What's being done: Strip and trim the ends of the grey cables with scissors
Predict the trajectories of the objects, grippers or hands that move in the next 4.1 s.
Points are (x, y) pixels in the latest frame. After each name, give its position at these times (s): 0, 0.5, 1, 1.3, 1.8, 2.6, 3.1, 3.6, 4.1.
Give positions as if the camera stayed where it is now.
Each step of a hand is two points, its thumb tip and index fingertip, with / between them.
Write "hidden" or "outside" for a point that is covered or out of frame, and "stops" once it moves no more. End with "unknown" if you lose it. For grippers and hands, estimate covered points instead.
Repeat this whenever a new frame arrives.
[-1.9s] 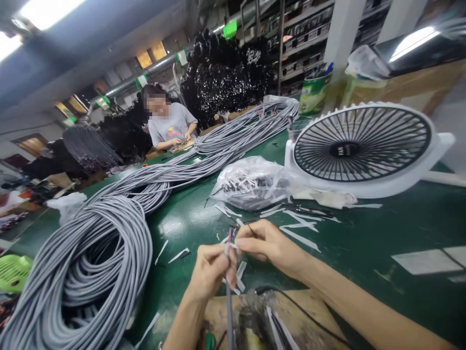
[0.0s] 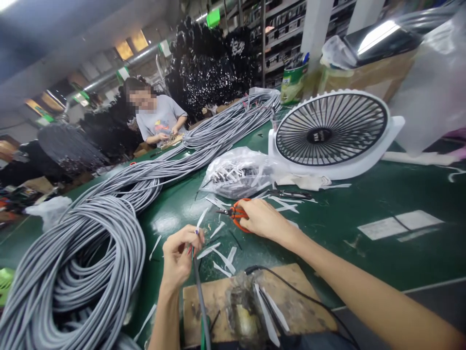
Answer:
grey cable: (199, 292) (200, 287) (204, 299) (209, 308) (214, 298) (203, 292) (200, 296) stops
orange-handled scissors: (234, 213) (226, 231) (231, 218) (235, 216) (230, 217) (224, 226) (222, 232) (224, 232) (227, 232)
left hand: (200, 242)/(198, 254) (199, 238)/(205, 255) (204, 233)/(205, 230) (216, 231)/(212, 218) (206, 223)/(206, 227) (201, 233)/(200, 242) (200, 235)/(201, 248) (203, 237)/(195, 251) (203, 238)/(196, 257)
right hand: (244, 219)/(239, 216) (218, 249)/(231, 236) (213, 237)/(232, 229) (213, 225)/(226, 223) (212, 225)/(226, 222) (220, 231)/(232, 234) (227, 236)/(235, 239) (219, 240)/(237, 240) (232, 230)/(238, 236)

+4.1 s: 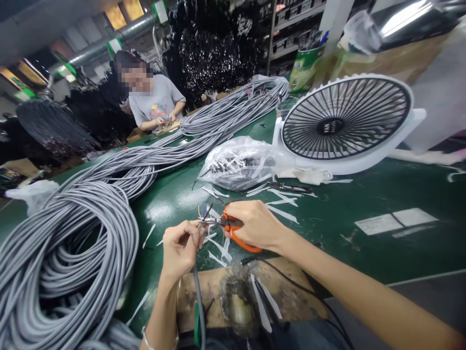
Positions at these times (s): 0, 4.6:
orange-handled scissors: (227, 224) (297, 212)
black smartphone: (409, 21) outside
left hand: (200, 229)/(193, 248) (274, 228)/(262, 210)

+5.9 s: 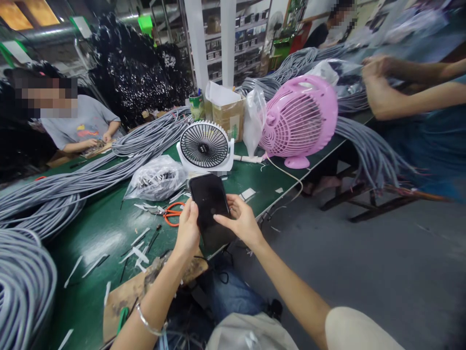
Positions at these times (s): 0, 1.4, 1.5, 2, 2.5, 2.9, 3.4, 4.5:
black smartphone: (210, 206) (212, 211) (211, 211) (212, 212) (212, 211) (212, 211) (215, 210) (219, 210)
left hand: (199, 199)/(202, 193) (200, 201)/(202, 199) (201, 200)/(202, 199) (200, 199)/(202, 198) (200, 200)/(202, 200) (201, 201)/(202, 199) (202, 202)/(203, 196) (208, 203)/(210, 198)
right hand: (215, 214)/(220, 199) (220, 224)/(219, 199) (220, 226)/(219, 199) (219, 238)/(221, 201) (216, 246)/(223, 201) (205, 249)/(232, 203) (212, 240)/(237, 204) (217, 236)/(245, 208)

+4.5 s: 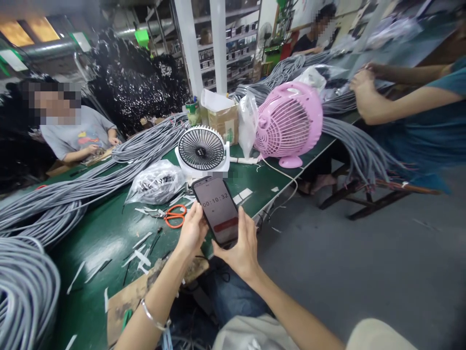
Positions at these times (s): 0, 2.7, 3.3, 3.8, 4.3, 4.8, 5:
black smartphone: (218, 209) hidden hidden hidden (219, 108) stops
grey cable: hidden hidden outside (14, 336) (66, 294) (108, 262) (113, 288)
left hand: (206, 202)/(209, 198) (32, 341)/(24, 327) outside unknown
right hand: (217, 235)/(242, 205) (158, 209)/(158, 204) (150, 258)/(153, 260) (146, 242)/(147, 244) (127, 260)/(124, 249) (140, 210)/(143, 215) (125, 241)/(133, 247)

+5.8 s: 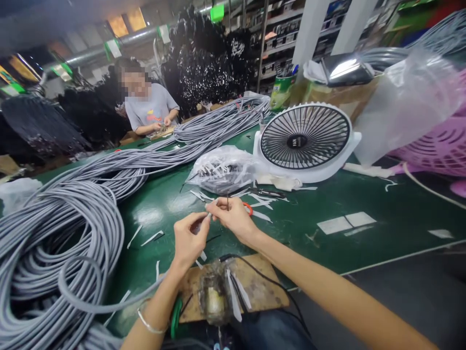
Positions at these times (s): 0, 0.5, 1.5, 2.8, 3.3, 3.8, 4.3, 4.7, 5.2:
grey cable: (149, 290) (148, 289) (146, 289) (141, 296) (145, 291) (139, 293) (146, 288) (145, 288) (150, 287)
left hand: (209, 217)/(213, 218) (200, 213)/(204, 210) (201, 213)/(203, 213) (197, 211)/(201, 214) (204, 217)/(207, 222) (198, 206)/(199, 214) (207, 213)/(204, 223) unknown
right hand: (201, 205)/(209, 212) (211, 206)/(211, 218) (201, 240)/(199, 246) (210, 212)/(211, 222) (208, 210)/(212, 223) (209, 210)/(213, 222) (206, 211)/(213, 226) (216, 205)/(215, 210) (212, 212)/(210, 218)

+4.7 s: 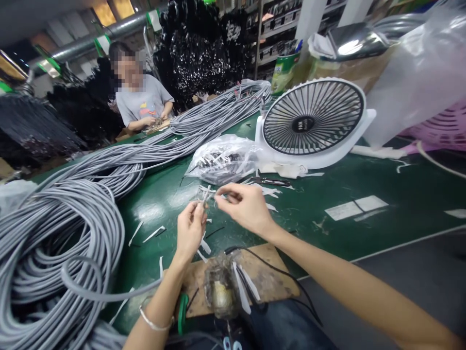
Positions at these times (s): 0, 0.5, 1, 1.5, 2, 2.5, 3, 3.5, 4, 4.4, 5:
right hand: (218, 196)/(218, 201) (214, 204)/(213, 210) (214, 200)/(217, 211) (211, 196)/(216, 203) (209, 195)/(213, 205) (212, 191)/(223, 203) (211, 192)/(231, 206) (209, 203)/(215, 222) (214, 198)/(224, 219) (213, 201)/(224, 222) (227, 184)/(228, 195)

